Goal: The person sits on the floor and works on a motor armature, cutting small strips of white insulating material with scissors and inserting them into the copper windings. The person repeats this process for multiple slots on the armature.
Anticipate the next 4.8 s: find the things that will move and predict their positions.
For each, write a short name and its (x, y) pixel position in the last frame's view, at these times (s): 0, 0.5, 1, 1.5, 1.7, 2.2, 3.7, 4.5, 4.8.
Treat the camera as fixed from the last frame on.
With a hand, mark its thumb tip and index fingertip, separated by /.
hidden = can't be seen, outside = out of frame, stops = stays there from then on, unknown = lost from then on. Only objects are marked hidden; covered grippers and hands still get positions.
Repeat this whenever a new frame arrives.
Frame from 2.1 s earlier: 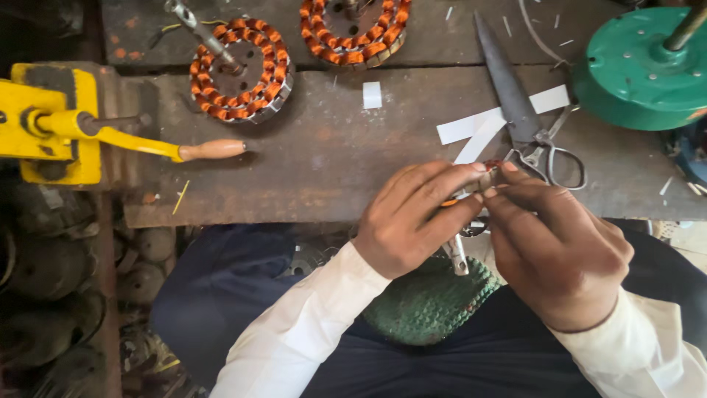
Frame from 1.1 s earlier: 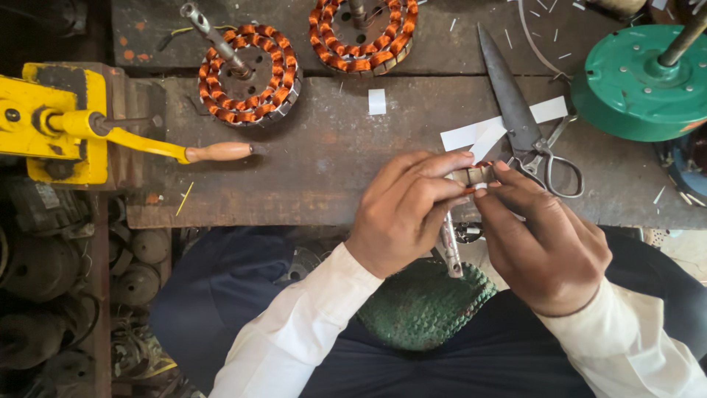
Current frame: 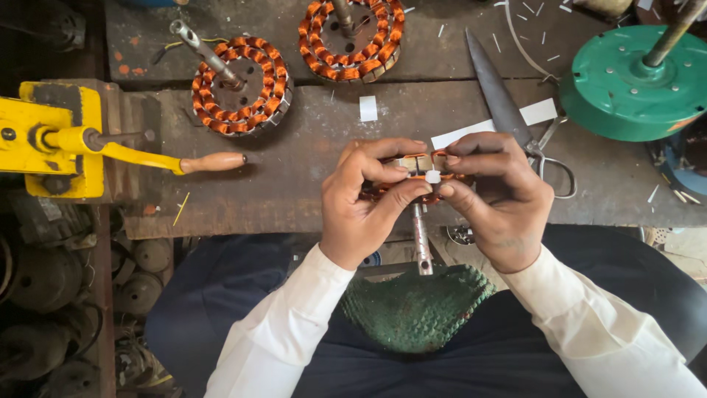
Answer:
copper-wound motor armature with shaft: (415, 180) (415, 182) (419, 182) (425, 176) (430, 179) (429, 180) (420, 189) (432, 203) (432, 202)
left hand: (426, 185)/(393, 177) (430, 189)/(395, 179) (438, 190)/(399, 180) (423, 178)/(401, 172) (429, 183)/(408, 176) (427, 184)/(409, 181) (434, 191)/(399, 193) (440, 209)/(413, 207) (437, 207)/(415, 209)
right hand: (441, 191)/(455, 166) (441, 189)/(459, 172) (443, 188)/(462, 174) (453, 184)/(452, 178) (455, 190)/(454, 180) (458, 191)/(451, 175) (440, 195)/(456, 185) (437, 203)/(461, 202) (439, 204)/(463, 197)

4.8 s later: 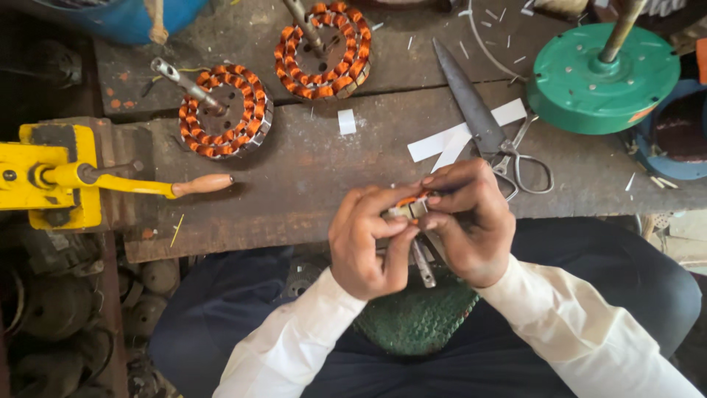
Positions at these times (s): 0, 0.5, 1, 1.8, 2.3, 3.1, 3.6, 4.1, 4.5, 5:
copper-wound motor armature with shaft: (411, 212) (408, 226) (409, 227) (374, 189) (377, 189) (381, 190) (386, 195) (389, 197) stops
left hand: (415, 217)/(392, 220) (427, 263)/(397, 257) (429, 271)/(401, 265) (316, 171)/(346, 148) (334, 170)/(342, 161) (384, 204)/(382, 156) (394, 207)/(394, 167) (398, 207)/(396, 171) (405, 215)/(401, 174) (397, 214)/(395, 173)
right hand: (419, 213)/(441, 205) (433, 274)/(435, 219) (433, 273)/(431, 219) (391, 197)/(409, 161) (390, 194)/(396, 153) (397, 193)/(403, 180) (411, 198)/(417, 186) (416, 198)/(418, 193) (416, 200)/(421, 194) (411, 201)/(413, 199)

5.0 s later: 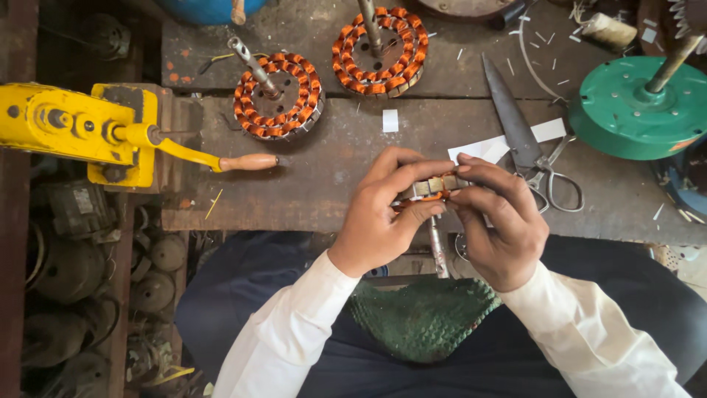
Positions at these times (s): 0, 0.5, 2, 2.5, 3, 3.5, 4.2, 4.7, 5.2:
copper-wound motor armature with shaft: (434, 193) (438, 194) (430, 195) (428, 163) (402, 179) (405, 178) (382, 179) stops
large metal scissors: (524, 144) (524, 144) (524, 144) (524, 144) (524, 144) (524, 144) (528, 140) (561, 130) outside
shorter white insulation strip: (495, 153) (495, 153) (495, 153) (495, 153) (495, 153) (495, 153) (495, 153) (514, 194) (532, 228)
left hand: (442, 207)/(447, 165) (445, 208)/(456, 165) (432, 203)/(432, 199) (405, 145)/(416, 125) (384, 156)/(392, 133) (375, 140)/(375, 125) (512, 245)/(529, 220) (483, 227)/(492, 200) (482, 236)/(507, 224)
right hand: (454, 197)/(460, 193) (460, 194)/(466, 194) (448, 200)/(454, 197) (475, 167)/(479, 133) (450, 183)/(450, 156) (452, 216)/(454, 209) (534, 199)/(559, 166) (561, 202)/(591, 141) (695, 149)/outside

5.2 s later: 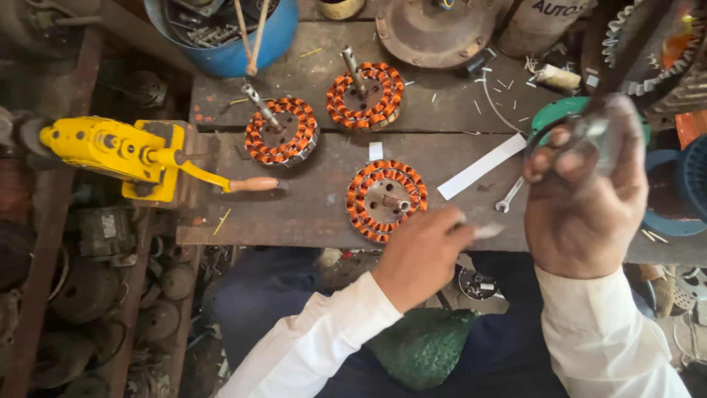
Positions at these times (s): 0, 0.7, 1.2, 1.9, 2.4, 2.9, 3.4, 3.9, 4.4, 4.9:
large metal scissors: (602, 105) (449, 213) (470, 219) (489, 235) (493, 234) (495, 236) (495, 238) (494, 238) (505, 218) (493, 194)
shorter white insulation strip: (484, 231) (446, 95) (484, 146) (503, 158) (507, 158) (526, 166) (514, 177) stops
small white insulation piece: hidden hidden hidden hidden hidden (483, 178) (477, 173) (480, 174) (464, 167) (387, 148)
left hand: (453, 245)/(472, 234) (396, 127)/(398, 105) (446, 157)/(447, 140) (467, 180)/(467, 160) (471, 181)/(473, 162) (477, 187)/(479, 168) (471, 180)/(472, 156) (472, 182)/(473, 164) (454, 174)/(453, 158) (381, 155)/(376, 141)
right hand: (577, 161)/(605, 104) (439, 272)/(435, 225) (450, 286)/(450, 230) (468, 300)/(469, 242) (471, 300)/(471, 244) (473, 300)/(472, 251) (470, 306)/(471, 250) (473, 300)/(472, 251) (477, 272)/(490, 227) (492, 226)/(521, 211)

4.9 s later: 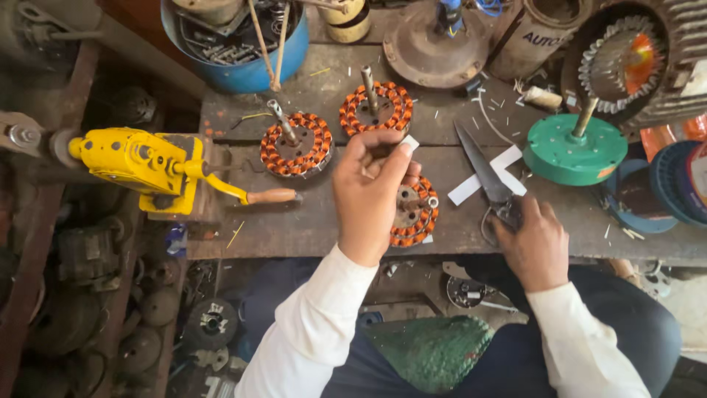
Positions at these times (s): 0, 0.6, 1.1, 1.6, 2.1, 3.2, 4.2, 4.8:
copper-wound motor armature with shaft: (409, 210) (409, 210) (409, 210) (409, 210) (409, 210) (409, 210) (415, 193) (450, 182)
large metal scissors: (495, 188) (493, 160) stops
small white insulation piece: (410, 144) (441, 140) (434, 144) (427, 146) (456, 146) (440, 153) (464, 179) (463, 192)
left hand: (405, 150)/(399, 138) (433, 141)/(432, 133) (424, 145)/(427, 139) (419, 146)/(417, 143) (441, 151)/(422, 121) (430, 150)/(429, 147) (403, 180)/(386, 161) (437, 209)/(440, 163)
right hand: (492, 219)/(518, 204) (444, 145)/(452, 131) (444, 151)/(447, 141) (435, 151)/(435, 145) (457, 150)/(463, 140) (449, 156)/(451, 148) (469, 182)/(475, 171) (465, 198)/(474, 190)

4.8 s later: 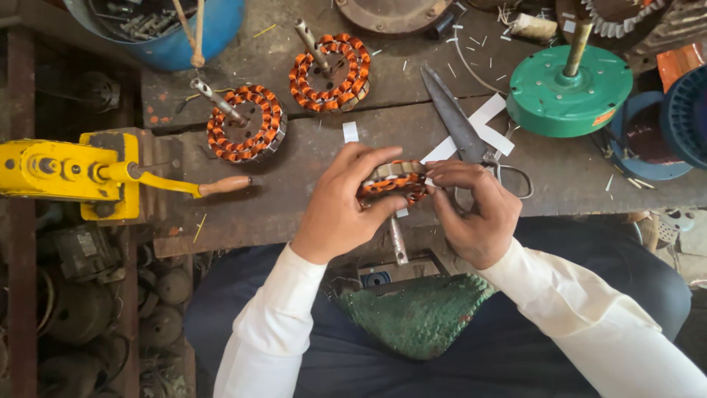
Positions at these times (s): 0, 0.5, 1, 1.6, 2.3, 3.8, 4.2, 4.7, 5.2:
copper-wound motor armature with shaft: (393, 185) (385, 199) (385, 196) (386, 198) (389, 198) (399, 193) (399, 192) (401, 189) (384, 185)
small white insulation piece: (429, 180) (407, 201) (406, 204) (407, 205) (410, 206) (415, 197) (416, 195) (408, 193) (396, 187)
left hand: (400, 203)/(396, 151) (406, 206)/(404, 172) (398, 205)/(401, 172) (402, 207)/(407, 172) (404, 208)/(408, 171) (403, 214)/(408, 204) (407, 212)/(410, 200) (408, 204)/(390, 205) (393, 193)/(376, 176)
right hand: (433, 186)/(440, 178) (419, 209)/(417, 202) (418, 214)/(413, 210) (422, 216)/(415, 207) (420, 211)/(416, 213) (423, 205)/(420, 197) (426, 206)/(423, 196) (435, 205)/(417, 188) (406, 199)/(410, 163)

